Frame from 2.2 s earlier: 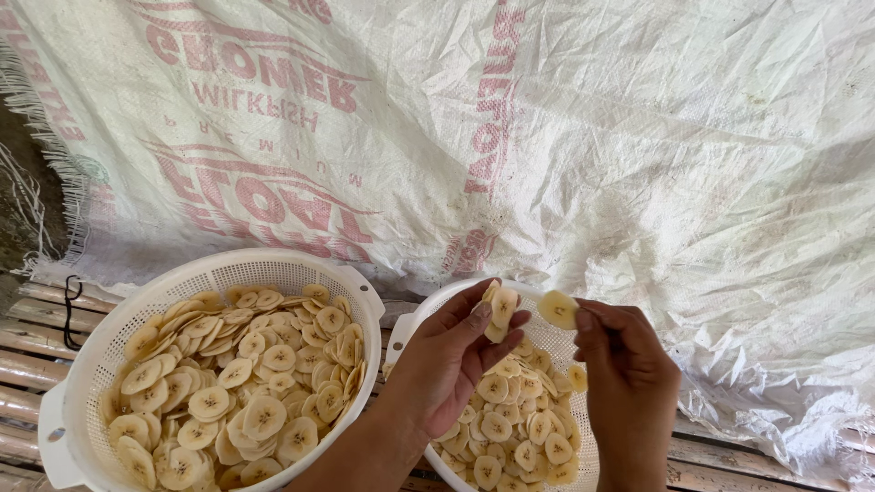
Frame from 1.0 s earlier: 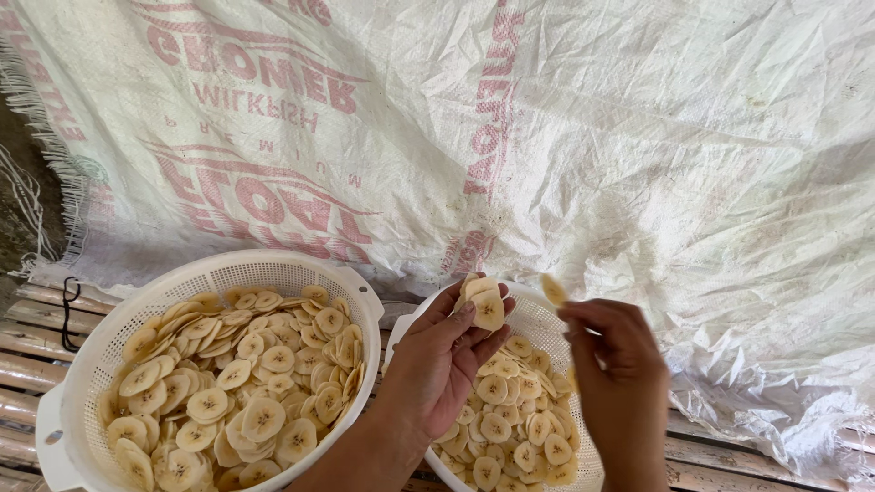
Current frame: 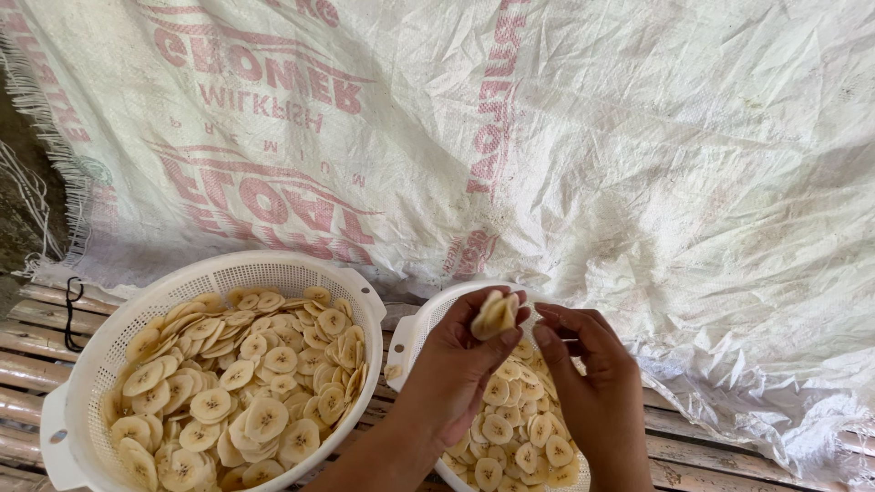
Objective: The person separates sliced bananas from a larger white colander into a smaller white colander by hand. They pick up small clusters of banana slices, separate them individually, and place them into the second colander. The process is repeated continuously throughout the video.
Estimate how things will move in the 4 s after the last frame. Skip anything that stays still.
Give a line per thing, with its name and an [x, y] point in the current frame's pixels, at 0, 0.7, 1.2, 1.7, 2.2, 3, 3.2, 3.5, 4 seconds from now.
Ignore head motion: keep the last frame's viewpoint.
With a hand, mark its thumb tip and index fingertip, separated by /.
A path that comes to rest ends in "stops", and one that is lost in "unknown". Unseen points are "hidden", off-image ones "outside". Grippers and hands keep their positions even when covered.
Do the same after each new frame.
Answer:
cluster of banana slices: [495, 314] [493, 305] [528, 328] [530, 326] [496, 306] [493, 324] [493, 322] [507, 348] [512, 350]
single banana slice: hidden hidden hidden hidden hidden [577, 313] [559, 314] hidden hidden
left hand: [513, 331]/[511, 298] [485, 321]/[497, 290] [522, 354]/[540, 311] [526, 343]/[543, 310] [471, 304]/[496, 282] [486, 323]/[507, 307] [478, 333]/[500, 311] [505, 353]/[511, 338] [517, 372]/[512, 329]
right hand: [539, 334]/[540, 309] [589, 320]/[587, 306] [553, 332]/[552, 300] [558, 337]/[559, 301] [543, 340]/[540, 325] [602, 331]/[601, 316] [584, 330]/[579, 310] [533, 355]/[526, 330] [541, 356]/[533, 338]

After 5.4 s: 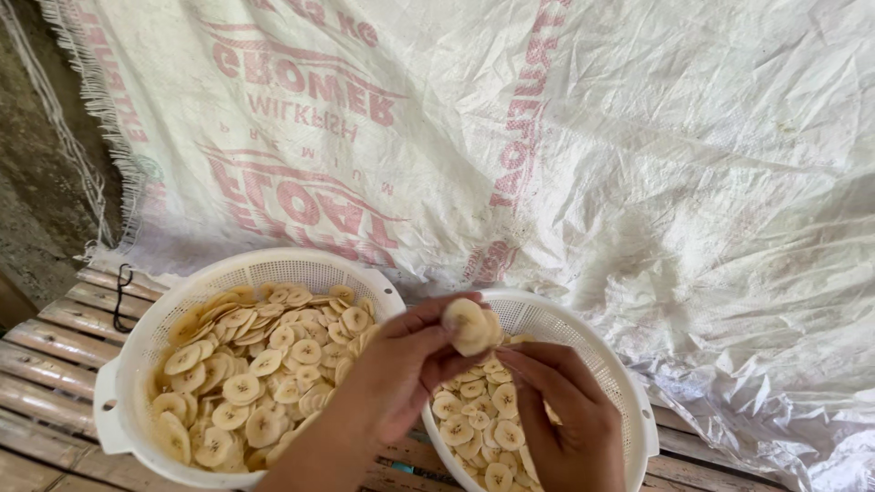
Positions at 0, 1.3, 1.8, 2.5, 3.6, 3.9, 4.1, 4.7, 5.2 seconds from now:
cluster of banana slices: [470, 327] [483, 340] [498, 341] [489, 359] [491, 355] [491, 354] [488, 357] [494, 356] [448, 328]
left hand: [449, 320]/[476, 305] [467, 355]/[483, 321] [484, 384]/[499, 345] [483, 389]/[494, 348] [482, 379]/[492, 348] [479, 378]/[489, 347] [488, 382]/[491, 349] [488, 391]/[496, 351] [428, 333]/[442, 312]
right hand: [518, 379]/[506, 354] [505, 362]/[506, 349] [494, 375]/[504, 346] [495, 381]/[500, 347] [489, 372]/[500, 340] [493, 374]/[497, 339] [493, 372]/[499, 339] [496, 371]/[504, 336] [525, 361]/[529, 334]

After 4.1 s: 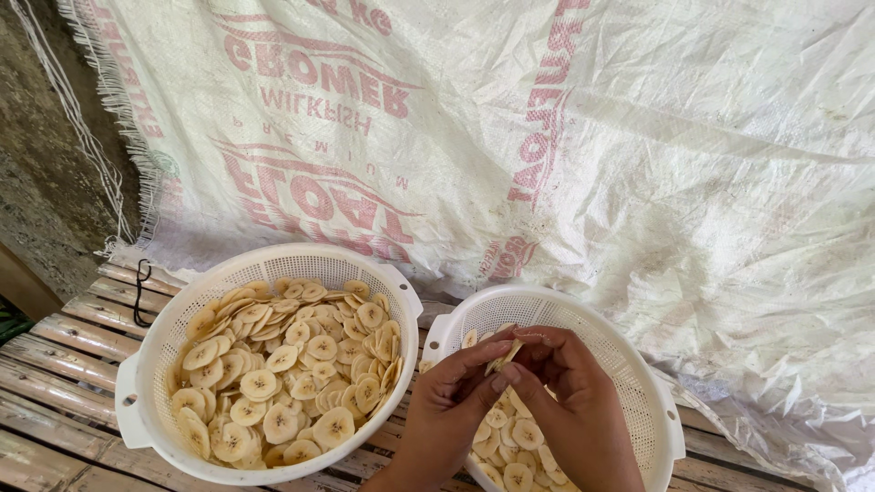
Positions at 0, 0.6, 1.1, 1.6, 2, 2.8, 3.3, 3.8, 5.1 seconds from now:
cluster of banana slices: [505, 355] [511, 355] [464, 325] [498, 355] [499, 356] [498, 357] [459, 329] [505, 355] [497, 364]
left hand: [504, 381]/[508, 347] [504, 390]/[513, 349] [443, 330]/[458, 309] [497, 382]/[503, 346] [490, 373]/[499, 341] [486, 382]/[498, 352] [441, 337]/[455, 315] [487, 385]/[495, 347] [483, 356]/[481, 352]
right hand: [510, 370]/[516, 337] [512, 369]/[522, 334] [543, 360]/[547, 332] [505, 370]/[514, 339] [509, 372]/[510, 340] [495, 375]/[510, 334] [552, 363]/[560, 329] [497, 372]/[510, 335] [514, 371]/[505, 347]

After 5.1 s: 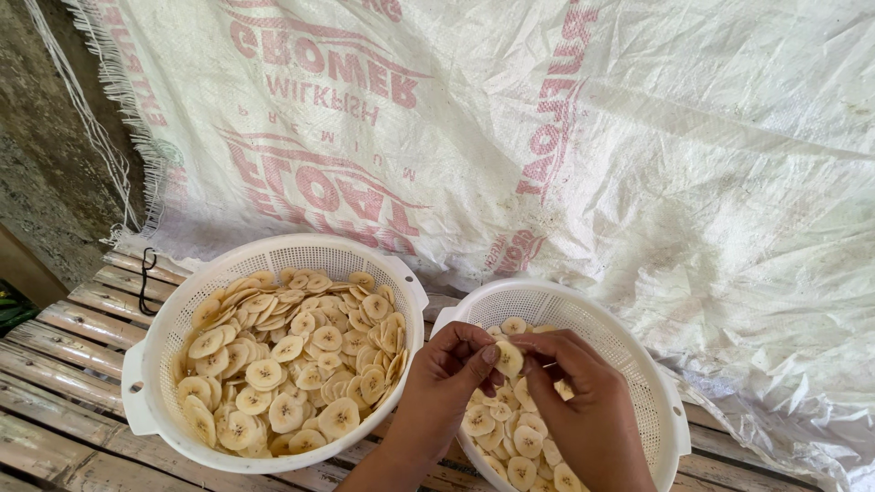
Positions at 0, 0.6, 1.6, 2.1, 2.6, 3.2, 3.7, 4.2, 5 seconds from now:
cluster of banana slices: hidden hidden [273, 261] [448, 287] [487, 323] [485, 323] [478, 321] [481, 326] [484, 334]
left hand: [493, 349]/[491, 346] [480, 359]/[491, 321] [268, 269]/[282, 254] [425, 298]/[434, 268] [481, 358]/[484, 306] [469, 342]/[476, 302] [461, 339]/[469, 308] [468, 344]/[474, 313] [476, 350]/[483, 321]
right hand: [524, 366]/[516, 341] [566, 343]/[553, 325] [578, 335]/[573, 315] [513, 372]/[505, 339] [492, 373]/[489, 336] [496, 372]/[496, 341] [556, 344]/[546, 319] [554, 347]/[561, 306] [496, 369]/[506, 337]

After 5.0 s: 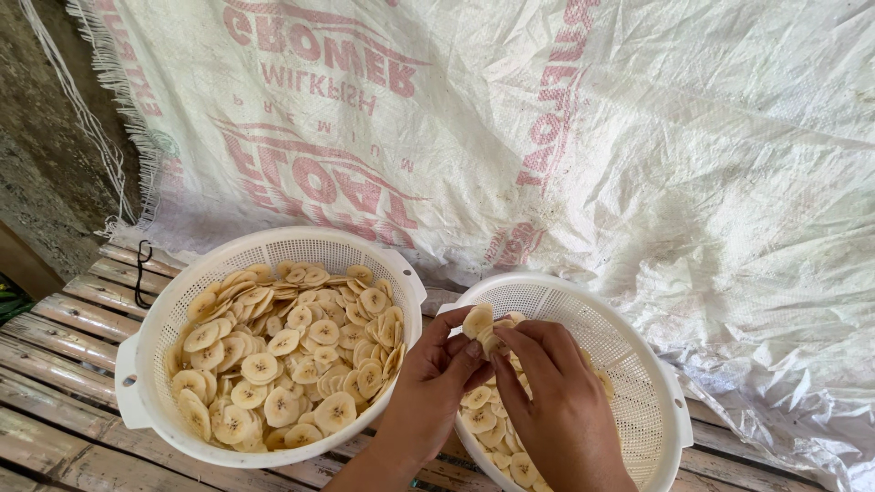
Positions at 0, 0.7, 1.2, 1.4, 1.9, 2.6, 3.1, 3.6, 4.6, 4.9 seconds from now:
cluster of banana slices: [483, 328] [483, 329] [474, 320] [478, 324] [488, 327] [496, 337] [498, 343] [505, 351] stops
left hand: [475, 345]/[481, 315] [479, 344]/[481, 314] [469, 331]/[467, 309] [474, 334]/[474, 311] [477, 343]/[482, 312] [488, 349]/[491, 322] [490, 344]/[498, 325] [498, 360]/[505, 348] [496, 359]/[492, 350] [496, 361]/[496, 351]
right hand: [494, 363]/[504, 331] [503, 362]/[501, 334] [612, 339]/[607, 320] [518, 364]/[515, 336] [597, 337]/[589, 313] [531, 356]/[520, 339] [525, 360]/[521, 331] [537, 366]/[529, 344] [534, 356]/[526, 327] [519, 360]/[513, 338]

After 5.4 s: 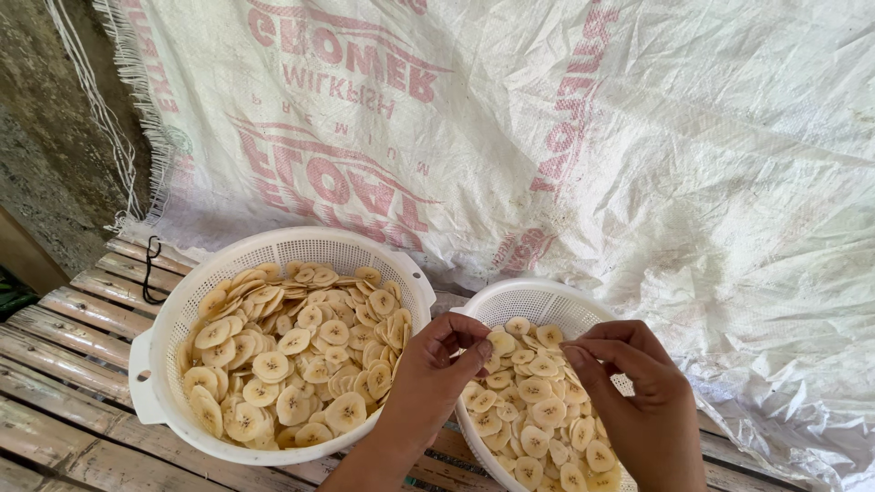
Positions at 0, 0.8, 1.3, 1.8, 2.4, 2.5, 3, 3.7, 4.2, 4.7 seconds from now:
cluster of banana slices: hidden hidden hidden hidden [273, 275] [267, 255] [512, 303] [532, 306] [564, 346] [567, 347]
left hand: [489, 350]/[489, 340] [296, 301]/[297, 276] [267, 311]/[281, 287] [266, 301]/[267, 293] [265, 286]/[276, 262] [278, 256]/[285, 253] [486, 283]/[507, 280] [503, 289]/[528, 280] [538, 318]/[570, 314] [536, 319]/[572, 319]
right hand: [569, 360]/[567, 345] [584, 344]/[579, 328] [592, 344]/[585, 330] [589, 349]/[581, 334] [584, 352]/[574, 338] [582, 354]/[572, 339] [574, 358]/[572, 322] [635, 337]/[636, 331] [581, 349]/[574, 326] [586, 354]/[577, 330]

